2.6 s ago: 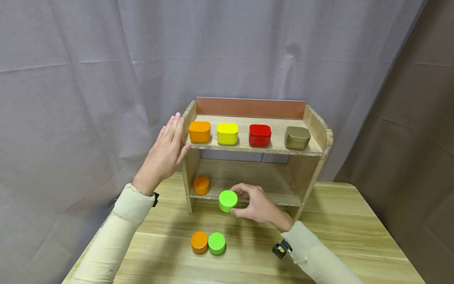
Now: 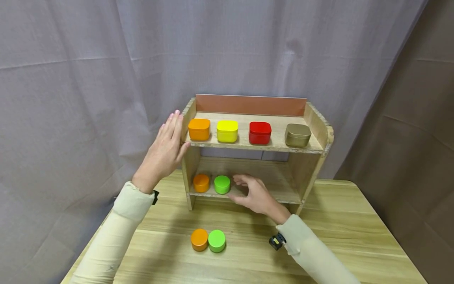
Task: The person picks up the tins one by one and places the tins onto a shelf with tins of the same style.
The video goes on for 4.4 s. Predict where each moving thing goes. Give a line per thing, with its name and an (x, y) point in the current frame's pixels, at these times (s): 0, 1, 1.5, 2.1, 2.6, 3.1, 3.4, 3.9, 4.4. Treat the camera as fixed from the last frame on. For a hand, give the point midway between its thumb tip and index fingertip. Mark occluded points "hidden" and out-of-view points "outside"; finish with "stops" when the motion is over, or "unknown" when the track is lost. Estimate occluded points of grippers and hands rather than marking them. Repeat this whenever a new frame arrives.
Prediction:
round green tin: (216, 241) (216, 241) (216, 241) (217, 240) (222, 242) (237, 235) (246, 225) (251, 199) (249, 186)
right hand: (239, 187) (235, 219) (229, 233) (223, 241) (229, 243) (243, 236) (252, 226) (257, 201) (255, 186)

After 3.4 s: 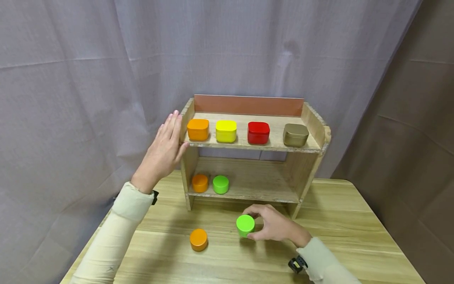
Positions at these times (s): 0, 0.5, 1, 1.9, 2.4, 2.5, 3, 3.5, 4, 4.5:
round green tin: (245, 225) (250, 199) (247, 186) stops
right hand: (251, 226) (256, 200) (253, 186) (253, 184) (247, 187) (243, 190) (220, 215) (209, 233) (206, 239) (209, 242)

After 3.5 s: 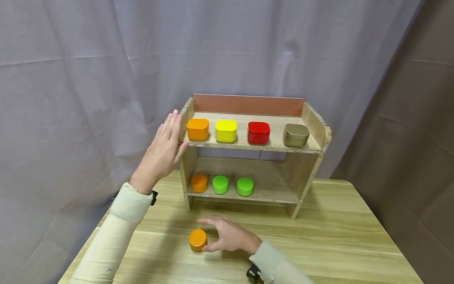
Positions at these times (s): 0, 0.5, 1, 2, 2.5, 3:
round orange tin: (198, 240) (198, 240) (202, 243) (246, 233) (272, 218) (279, 199)
right hand: (208, 233) (205, 239) (208, 243) (252, 233) (278, 219) (284, 199)

